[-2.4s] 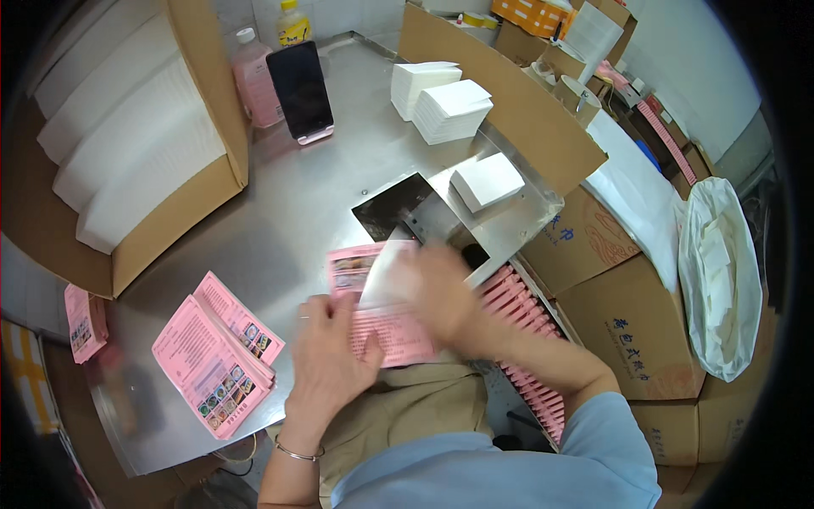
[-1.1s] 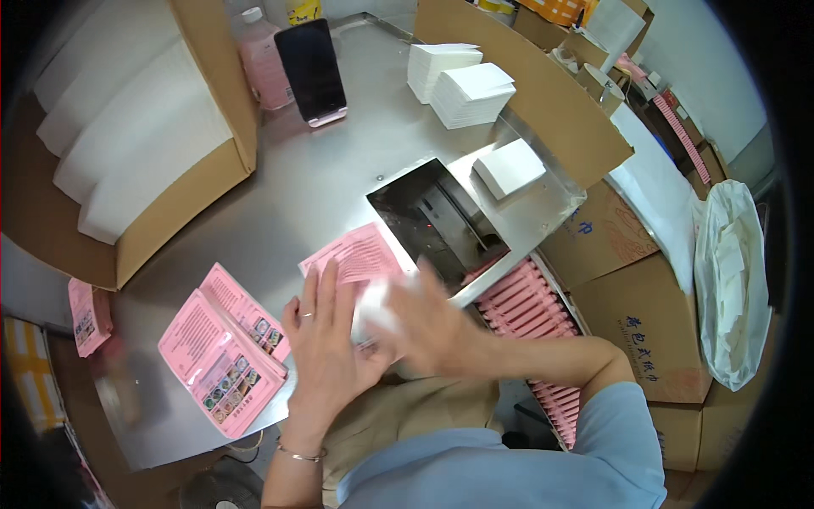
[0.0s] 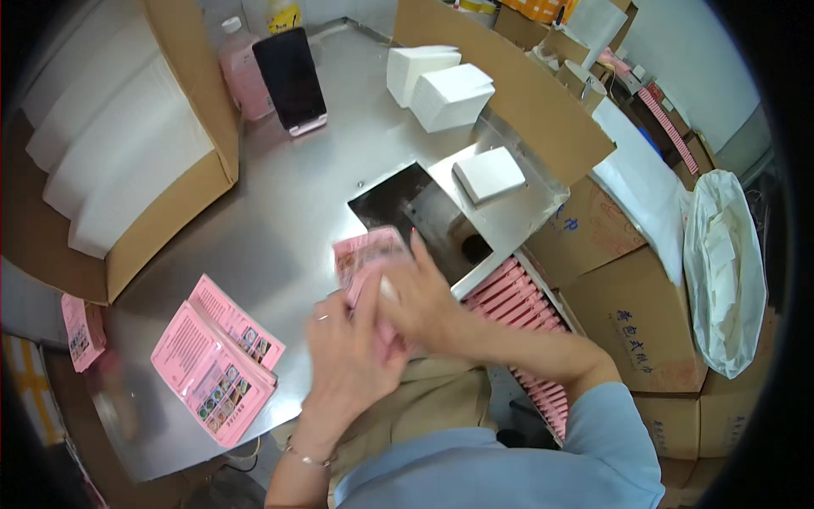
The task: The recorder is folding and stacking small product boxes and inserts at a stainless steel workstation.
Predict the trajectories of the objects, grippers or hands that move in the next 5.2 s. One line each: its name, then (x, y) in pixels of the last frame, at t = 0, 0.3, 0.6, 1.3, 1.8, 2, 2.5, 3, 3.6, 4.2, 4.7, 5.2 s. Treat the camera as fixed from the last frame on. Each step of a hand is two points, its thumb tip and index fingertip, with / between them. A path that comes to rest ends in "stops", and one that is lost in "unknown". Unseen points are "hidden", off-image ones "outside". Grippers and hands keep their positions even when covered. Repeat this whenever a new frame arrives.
short white tissue stack: (488, 174) (488, 174) (488, 174) (488, 174) (480, 178) (497, 142) hidden hidden hidden hidden hidden hidden
white tissue stack: (452, 98) (452, 98) (452, 98) (452, 98) (452, 98) (452, 98) (452, 98) (452, 98) (452, 98) (449, 112) (486, 169) (485, 153)
tall white tissue stack: (417, 70) (417, 70) (417, 70) (417, 70) (417, 70) (417, 70) (417, 70) (417, 70) (417, 70) (411, 80) (449, 131) (459, 114)
pink printed tissue sleeve: (378, 290) (410, 246) (448, 234) hidden hidden hidden hidden hidden hidden hidden hidden hidden
pink printed tissue sleeve: (211, 372) (211, 372) (209, 366) (349, 284) (335, 292) (351, 293) (362, 295) (367, 297) (351, 247) (448, 237) (448, 237) hidden
pink printed tissue sleeve: hidden hidden hidden (214, 372) (214, 372) (214, 372) (214, 372) (214, 372) (214, 372) (216, 369) (213, 365) (340, 304)
folded white tissues: hidden hidden (484, 169) (364, 324) hidden hidden hidden hidden hidden hidden hidden hidden
left hand: (396, 339)/(372, 273) (339, 380)/(346, 356) (215, 394)/(211, 380) (358, 344)/(326, 290) (365, 318)/(329, 285) (369, 322)/(332, 292) (383, 317)/(353, 303) (385, 314)/(356, 299) (380, 329)/(358, 268) (213, 390)/(203, 381) (223, 395)/(218, 390) (356, 335)/(348, 325)
right hand: (385, 312)/(369, 286) (417, 249)/(427, 249) (475, 179)/(483, 180) (375, 360)/(358, 336) (461, 213)/(470, 194) (491, 154)/(490, 149) (437, 102)/(449, 99) (446, 99)/(447, 98) (348, 271)/(340, 253) (412, 41)/(416, 43) (455, 102)/(466, 114) (481, 154)/(490, 156)

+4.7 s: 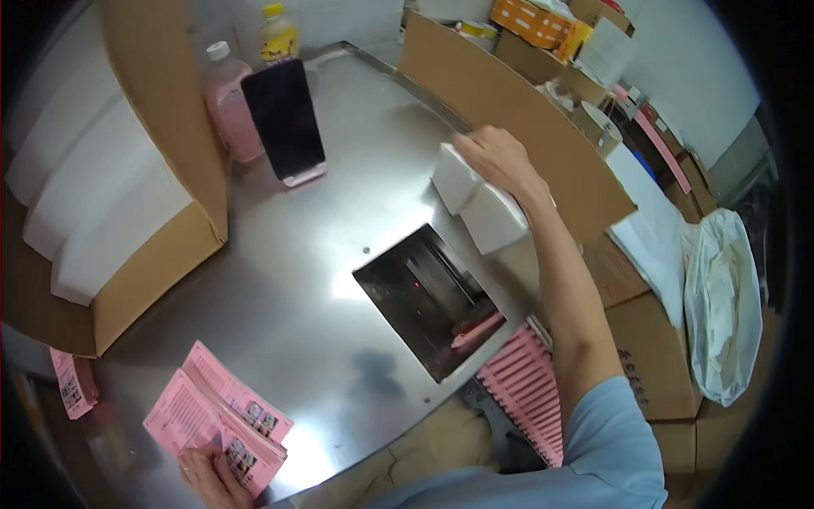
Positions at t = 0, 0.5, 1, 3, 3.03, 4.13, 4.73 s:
white tissue stack: (495, 219) (517, 264) stops
tall white tissue stack: (457, 177) (481, 182) stops
pink printed tissue sleeve: (211, 433) (342, 375) (383, 370) (455, 289) (455, 289) hidden hidden
pink printed tissue sleeve: hidden (213, 439) (213, 439) (219, 409) (252, 410) (350, 348) (366, 362)
folded white tissues: hidden (507, 187) (413, 289) hidden hidden hidden hidden
folded white tissues: hidden hidden hidden (511, 187) (510, 187) (337, 353) hidden
folded white tissues: hidden hidden hidden hidden hidden (512, 199) (379, 402)
left hand: (224, 460)/(219, 454) (361, 408)/(352, 400) (389, 409)/(380, 381) (238, 441)/(229, 431) (271, 434)/(261, 425) (375, 394)/(342, 364) (385, 422)/(361, 377)
right hand: (465, 145)/(475, 156) (495, 211)/(503, 212) (434, 334)/(417, 313) (493, 222)/(501, 217) (493, 219)/(500, 215) (486, 232)/(497, 211) (409, 400)/(383, 387)

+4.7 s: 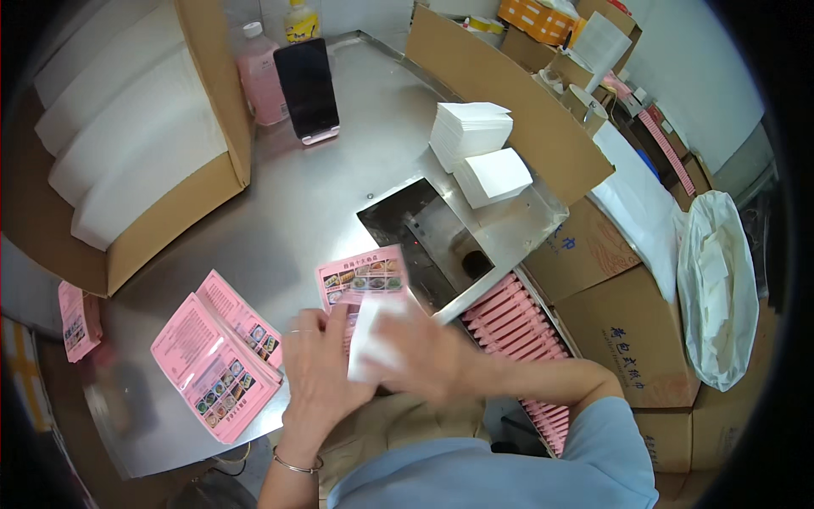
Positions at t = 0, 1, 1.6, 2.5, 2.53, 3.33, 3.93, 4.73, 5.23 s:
pink printed tissue sleeve: (368, 303) (455, 250) hidden hidden hidden hidden hidden hidden hidden
pink printed tissue sleeve: (214, 368) (362, 319) (349, 307) (384, 314) (376, 304) (455, 243) hidden hidden hidden
pink printed tissue sleeve: hidden (217, 370) (217, 370) (217, 370) (217, 370) (219, 361) (364, 285) (368, 300) (374, 303)
folded white tissues: hidden (495, 161) (343, 300) hidden hidden hidden hidden hidden hidden
folded white tissues: hidden hidden hidden (401, 262) (377, 324) hidden hidden hidden hidden
folded white tissues: hidden hidden hidden hidden hidden hidden hidden (483, 179) (379, 307)
left hand: (382, 358)/(362, 306) (354, 344)/(355, 325) (373, 337)/(355, 294) (381, 351)/(358, 304) (378, 353)/(355, 302) (214, 398)/(206, 378) (389, 343)/(357, 282) (384, 332)/(358, 306) (377, 348)/(359, 281)
right hand: (406, 338)/(382, 319) (487, 191)/(484, 170) (442, 239)/(442, 215) (450, 271)/(439, 240) (423, 328)/(404, 306) (476, 187)/(484, 179) (374, 310)/(368, 290) (482, 194)/(483, 190) (377, 324)/(362, 302)

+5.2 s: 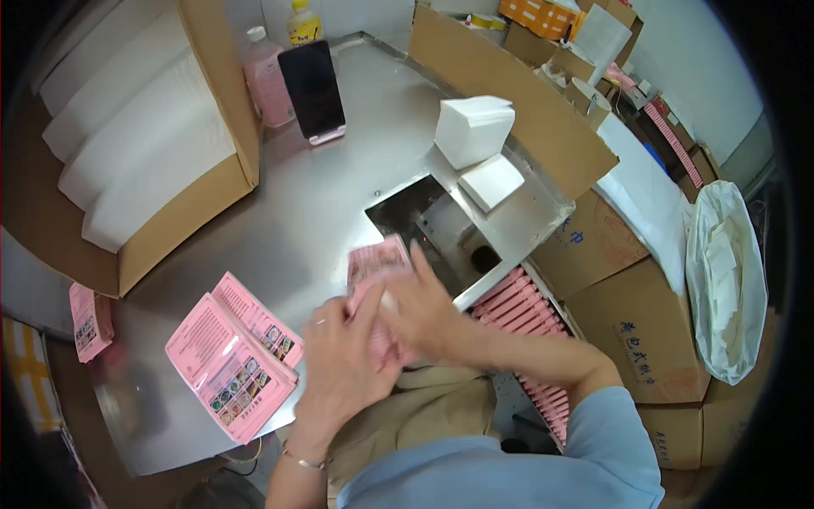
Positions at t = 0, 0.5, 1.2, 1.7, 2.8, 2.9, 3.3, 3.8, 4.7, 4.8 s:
pink printed tissue sleeve: (383, 299) (444, 239) (444, 239) hidden hidden hidden hidden hidden hidden hidden
pink printed tissue sleeve: (229, 368) (231, 360) (365, 297) (379, 303) (385, 303) (385, 304) (380, 287) (356, 302) (375, 303) (379, 302)
left hand: (386, 343)/(368, 277) (245, 386)/(237, 374) (374, 320)/(363, 314) (380, 324)/(373, 314) (392, 322)/(383, 323) (393, 324)/(384, 324) (384, 339)/(354, 279) (385, 323)/(353, 290) (393, 326)/(359, 300) (394, 326)/(361, 298)
right hand: (386, 320)/(371, 298) (459, 219)/(463, 216) (480, 188)/(487, 190) (466, 197)/(481, 196) (485, 189)/(488, 184) (492, 187)/(493, 174) (386, 309)/(379, 298) (459, 223)/(473, 214) (464, 126)/(476, 128) (468, 124)/(476, 124)

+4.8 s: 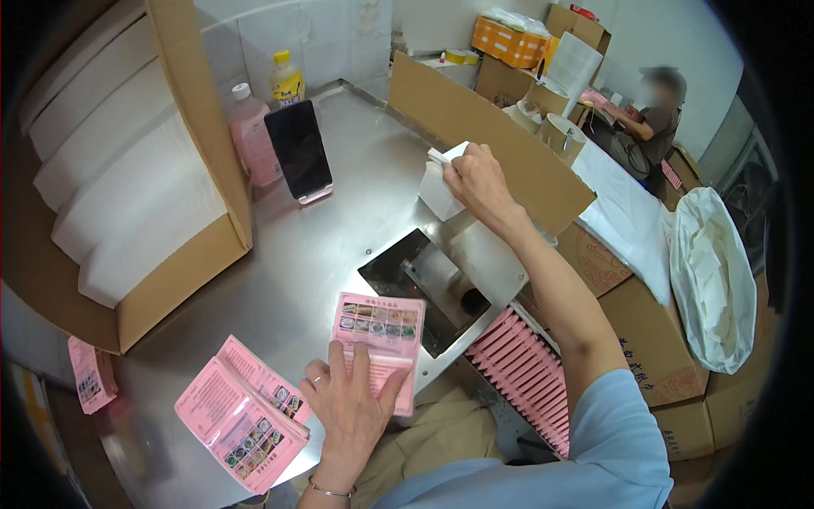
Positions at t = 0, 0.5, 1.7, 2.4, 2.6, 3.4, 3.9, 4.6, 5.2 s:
tall white tissue stack: (445, 186) (445, 186) (447, 206) (470, 231) stops
pink printed tissue sleeve: (376, 352) (378, 345) (447, 287) hidden hidden hidden hidden hidden hidden
pink printed tissue sleeve: (239, 425) (239, 425) (238, 420) (388, 350) (381, 340) (386, 349) (391, 354) (427, 292) (427, 292)
pink printed tissue sleeve: hidden hidden hidden (239, 423) (239, 423) (239, 423) (239, 423) (238, 416) (362, 349)
folded white tissues: (450, 155) (501, 233) hidden hidden hidden hidden hidden hidden hidden
folded white tissues: hidden hidden hidden (465, 200) (390, 385) (402, 354) (407, 359) hidden hidden
folded white tissues: hidden hidden hidden hidden hidden (476, 202) (442, 230) hidden hidden
left hand: (393, 375)/(359, 352) (391, 370)/(370, 348) (244, 440)/(237, 429) (390, 376)/(380, 366) (387, 395)/(363, 345) (401, 373)/(374, 347) (390, 380)/(375, 353) (256, 446)/(248, 427) (375, 370)/(362, 365)
right hand: (448, 171)/(456, 170) (505, 230)/(503, 227) (441, 218)/(447, 184) (460, 236)/(454, 210) (403, 394)/(384, 381) (473, 215)/(476, 214) (455, 269)/(444, 243) (452, 261)/(457, 249) (472, 222)/(477, 214)

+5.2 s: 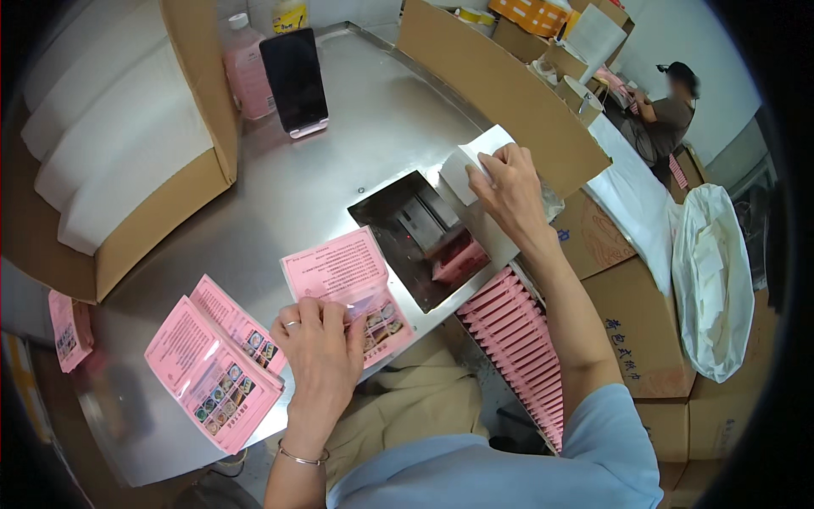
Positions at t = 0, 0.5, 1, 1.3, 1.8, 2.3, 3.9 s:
pink printed tissue sleeve: (346, 298) (363, 304) (359, 287) (336, 309) (365, 307) (362, 257) hidden
pink printed tissue sleeve: (211, 374) (211, 374) (211, 374) (211, 374) (211, 374) (211, 374) (331, 277)
folded white tissues: (483, 150) (485, 144) (369, 342) (334, 292) hidden hidden hidden
left hand: (358, 322)/(345, 315) (375, 328)/(361, 326) (369, 350)/(344, 298) (364, 330)/(333, 280) (377, 334)/(350, 304) (363, 346)/(353, 287) (369, 318)/(328, 277)
right hand: (476, 170)/(482, 163) (485, 163)/(486, 160) (384, 345)/(366, 322) (390, 291)/(376, 267) (488, 171)/(485, 161) (373, 266)/(367, 245) (467, 179)/(475, 177)

